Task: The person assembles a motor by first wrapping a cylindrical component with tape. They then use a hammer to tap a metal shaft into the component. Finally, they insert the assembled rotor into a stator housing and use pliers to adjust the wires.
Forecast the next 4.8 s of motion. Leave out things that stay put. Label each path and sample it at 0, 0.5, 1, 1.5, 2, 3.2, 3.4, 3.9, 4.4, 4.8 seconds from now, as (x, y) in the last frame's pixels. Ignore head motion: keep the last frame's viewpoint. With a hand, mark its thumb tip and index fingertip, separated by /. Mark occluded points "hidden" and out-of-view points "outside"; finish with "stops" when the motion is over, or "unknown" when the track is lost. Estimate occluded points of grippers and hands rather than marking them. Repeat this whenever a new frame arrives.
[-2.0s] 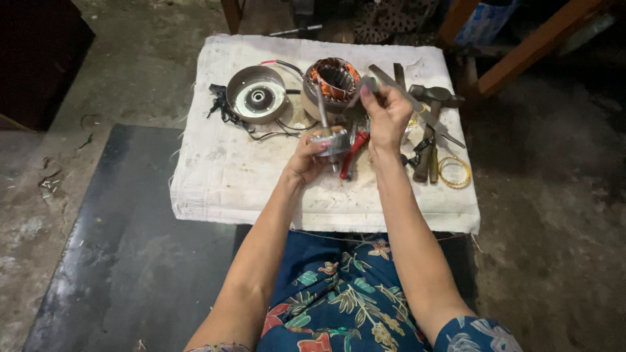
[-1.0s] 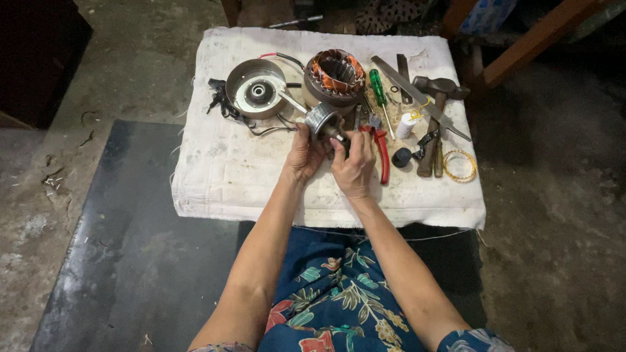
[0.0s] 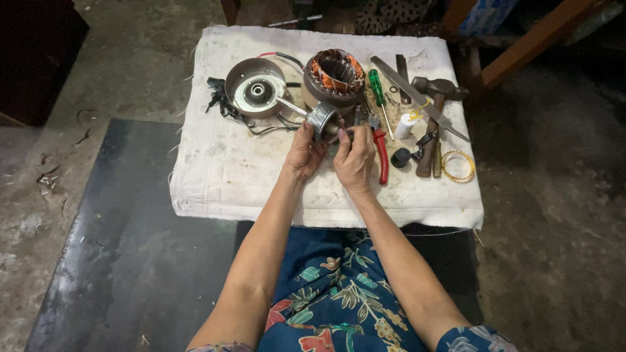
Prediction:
metal rotor with shaft: (322, 119) (319, 119) (319, 121) (322, 123) (323, 122) (318, 123) (315, 123) (291, 139) (287, 140) (298, 148)
copper-wound stator in housing: (334, 79) (334, 79) (334, 79) (334, 79) (334, 79) (330, 78) (331, 80) (334, 102) (333, 115) (333, 107)
dark piece of sandpaper: (339, 138) (357, 137) (383, 124) (388, 133) hidden hidden hidden hidden hidden hidden
left hand: (306, 122)/(325, 115) (305, 124)/(324, 112) (300, 123)/(322, 111) (302, 124)/(324, 113) (308, 124)/(322, 111) (300, 126)/(321, 113) (294, 131)/(313, 113) (268, 146)/(295, 127) (264, 147)/(287, 129) (278, 154)/(305, 136)
right hand: (343, 129)/(349, 133) (367, 125)/(356, 130) (378, 126)/(388, 118) (340, 141)/(345, 136) (355, 107)/(361, 103) (347, 80)/(353, 68) (349, 78)/(355, 61) (354, 101)/(368, 79) (353, 108)/(364, 98) (349, 86)/(371, 86)

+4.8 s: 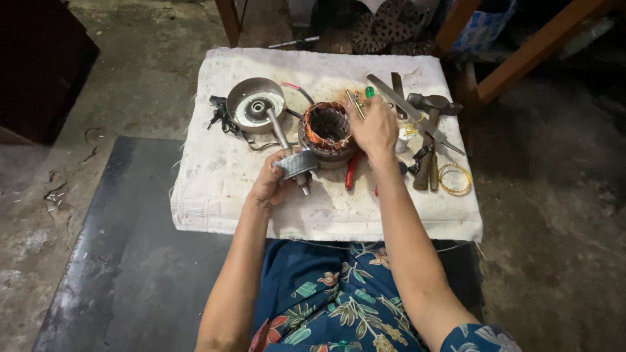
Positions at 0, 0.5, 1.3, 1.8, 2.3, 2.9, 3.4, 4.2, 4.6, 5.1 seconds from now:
metal rotor with shaft: (295, 164) (328, 155) (363, 103) (361, 100) (360, 102) (354, 108) (338, 114) (327, 124) stops
left hand: (276, 170)/(302, 153) (311, 123)/(336, 125) (353, 162)/(302, 107) (316, 115)/(298, 113) (315, 122)/(313, 114) (309, 131)/(303, 116) (302, 129)/(303, 119) stops
right hand: (344, 104)/(365, 104) (341, 113)/(332, 119) (406, 76)/(395, 81) (405, 74)/(393, 80) (405, 69)/(393, 75) (399, 73)/(388, 78) (363, 77)/(356, 82) (336, 96)/(336, 102) (332, 101)/(333, 107) (332, 103)/(333, 109)

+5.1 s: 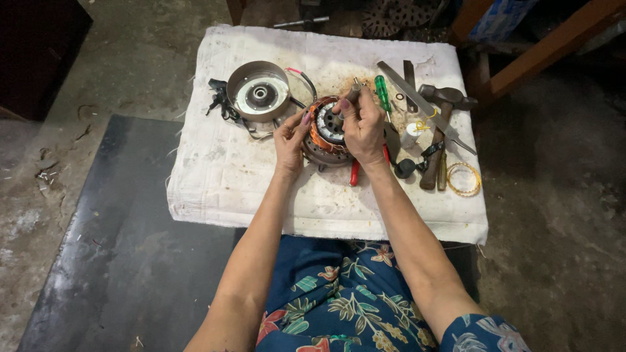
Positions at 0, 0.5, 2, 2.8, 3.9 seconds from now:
copper-wound stator in housing: (330, 133) (330, 133) (332, 132) (330, 124) (322, 115)
left hand: (307, 122)/(308, 110) (307, 122)/(308, 110) (298, 118)/(306, 117) (331, 102)/(302, 86) (321, 73)/(314, 78)
right hand: (342, 96)/(342, 102) (341, 99)/(343, 102) (365, 121)/(367, 103) (379, 124)/(352, 107) (354, 112)/(354, 110)

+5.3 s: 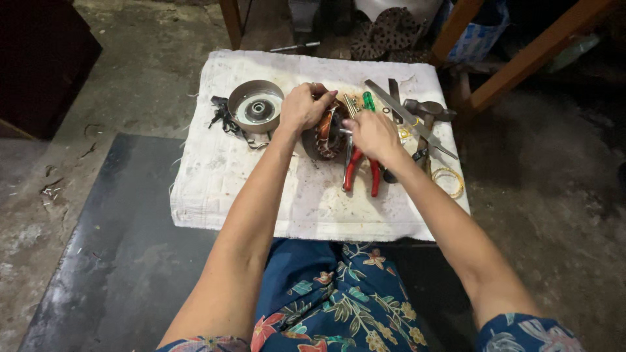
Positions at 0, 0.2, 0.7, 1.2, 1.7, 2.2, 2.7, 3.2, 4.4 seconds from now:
left hand: (335, 92)/(327, 95) (333, 92)/(326, 96) (333, 88)/(324, 96) (325, 86)/(320, 93) (329, 87)/(322, 93) (317, 81)/(321, 93) stops
right hand: (343, 121)/(357, 128) (345, 139)/(353, 134) (344, 125)/(355, 133) (348, 129)/(349, 126) (343, 124)/(357, 128) (343, 126)/(354, 133) (352, 129)/(350, 128) (341, 125)/(350, 125) (344, 130)/(351, 133)

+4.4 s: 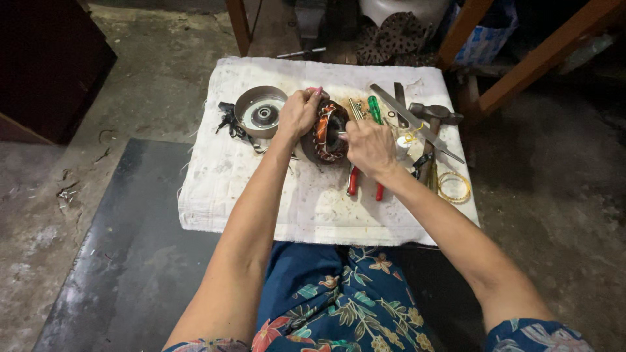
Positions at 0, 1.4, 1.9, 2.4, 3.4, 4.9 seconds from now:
metal rotor with shaft: (335, 132) (332, 133) (331, 132) (332, 132) (334, 135) (333, 116)
left hand: (319, 91)/(324, 97) (320, 90)/(323, 97) (318, 90)/(320, 97) (318, 90)/(321, 98) (340, 116)/(317, 105) (309, 106)/(312, 107)
right hand: (348, 134)/(355, 137) (342, 128)/(362, 142) (354, 139)/(357, 138) (344, 133)/(358, 138) (342, 132)/(350, 125) (382, 114)/(361, 119)

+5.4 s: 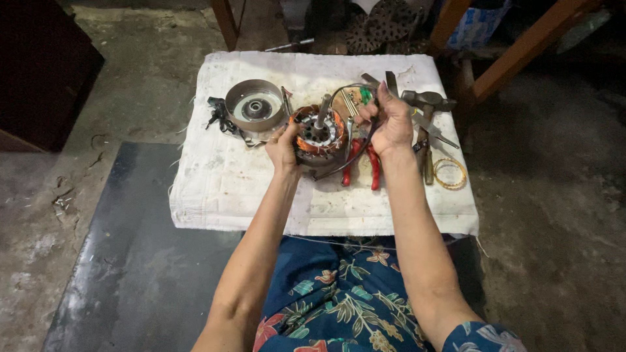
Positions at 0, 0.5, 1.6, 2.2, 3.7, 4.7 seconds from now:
left hand: (296, 127)/(298, 123) (305, 127)/(307, 125) (287, 128)/(288, 124) (284, 131)/(288, 127) stops
right hand: (384, 85)/(370, 94) (383, 89)/(385, 85) (359, 132)/(362, 121) (350, 143)/(349, 128) (351, 145)/(350, 129) (353, 174)/(364, 161)

